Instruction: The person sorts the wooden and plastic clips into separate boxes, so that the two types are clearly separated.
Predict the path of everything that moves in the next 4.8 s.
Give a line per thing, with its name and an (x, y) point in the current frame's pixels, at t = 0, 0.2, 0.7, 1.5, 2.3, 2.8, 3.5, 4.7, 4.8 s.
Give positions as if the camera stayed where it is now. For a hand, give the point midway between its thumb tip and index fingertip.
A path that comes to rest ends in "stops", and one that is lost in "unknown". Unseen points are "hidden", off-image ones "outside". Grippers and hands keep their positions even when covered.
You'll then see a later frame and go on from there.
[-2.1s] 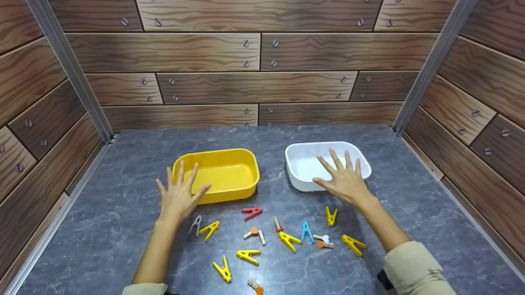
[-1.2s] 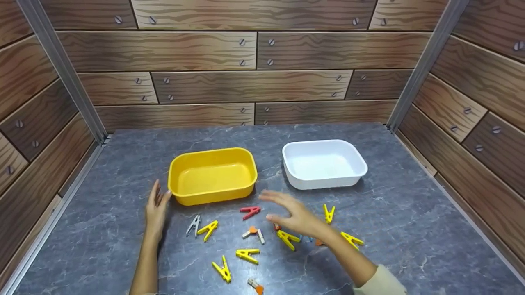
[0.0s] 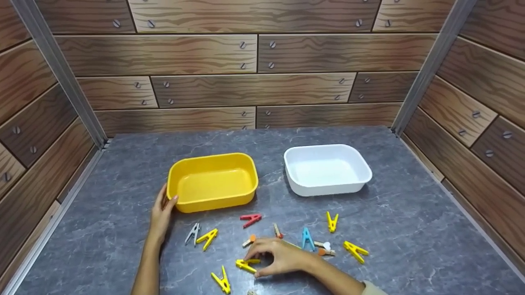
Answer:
yellow plastic clip: (246, 265) (247, 264) (246, 265) (245, 265) (245, 260) (246, 238) (242, 202) (238, 176) (237, 176)
right hand: (259, 268) (258, 269) (257, 268) (258, 267) (258, 261) (258, 242) (254, 207) (248, 181) (248, 181)

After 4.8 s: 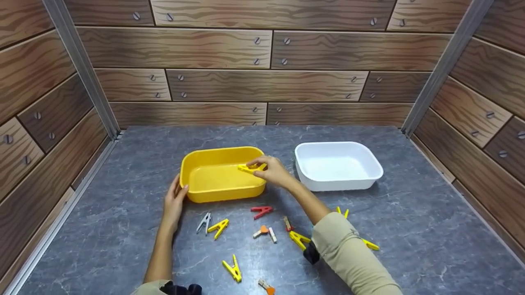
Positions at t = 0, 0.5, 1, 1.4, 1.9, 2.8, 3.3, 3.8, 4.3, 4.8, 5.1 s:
right hand: (259, 174) (259, 176) (259, 178) (259, 178) (259, 178) (263, 176) (271, 194) (273, 209) stops

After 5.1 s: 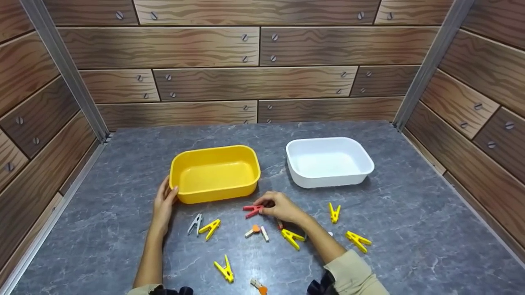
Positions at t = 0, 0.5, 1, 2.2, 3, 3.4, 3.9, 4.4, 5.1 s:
red plastic clip: (254, 210) (254, 206) (251, 204) (249, 185) (242, 172) (242, 171) (242, 173) (242, 174) (240, 178)
right hand: (264, 210) (264, 208) (261, 205) (259, 187) (253, 174) stops

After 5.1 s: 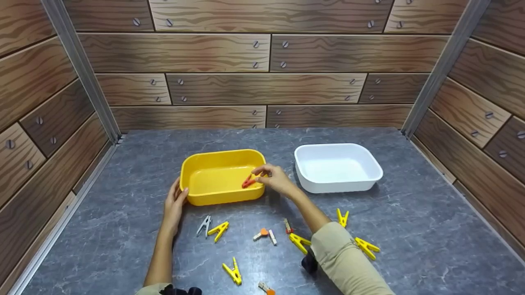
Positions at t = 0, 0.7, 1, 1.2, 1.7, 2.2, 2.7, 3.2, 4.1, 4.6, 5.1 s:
yellow plastic clip: (219, 230) (219, 230) (219, 230) (219, 230) (219, 230) (219, 231) (220, 231) (220, 230) (220, 229) (220, 224) (226, 215)
right hand: (262, 179) (264, 183) (266, 183) (256, 190) (234, 221) (230, 231) (231, 229) (232, 230) (231, 228) (232, 224) (237, 216)

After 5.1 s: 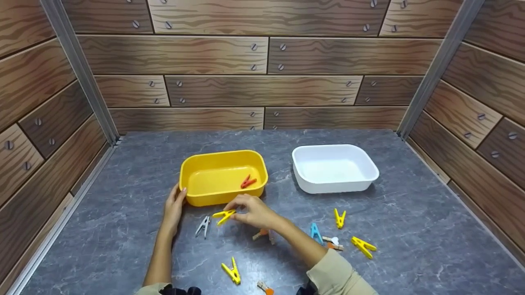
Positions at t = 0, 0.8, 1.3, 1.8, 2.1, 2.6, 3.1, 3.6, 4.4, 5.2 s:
yellow plastic clip: (225, 216) (237, 195) (245, 180) (247, 178) (248, 179) (247, 180) (248, 180) (242, 184) stops
right hand: (236, 216) (247, 197) (254, 183) (258, 181) (258, 182) (259, 183) (259, 183) (258, 184) (258, 184) (235, 199)

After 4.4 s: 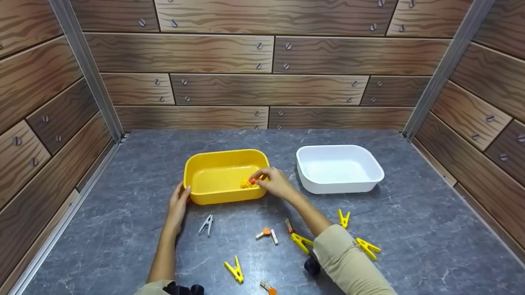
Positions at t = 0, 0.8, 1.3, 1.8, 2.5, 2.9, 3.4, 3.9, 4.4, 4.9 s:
gray plastic clip: (208, 224) (208, 224) (208, 224) (208, 224) (210, 229) (210, 229) (212, 228) (218, 219) (231, 200) (249, 177)
right hand: (261, 183) (239, 198) (226, 220) (222, 222) (221, 230) (222, 230) (223, 229) (229, 221) (242, 203) (259, 181)

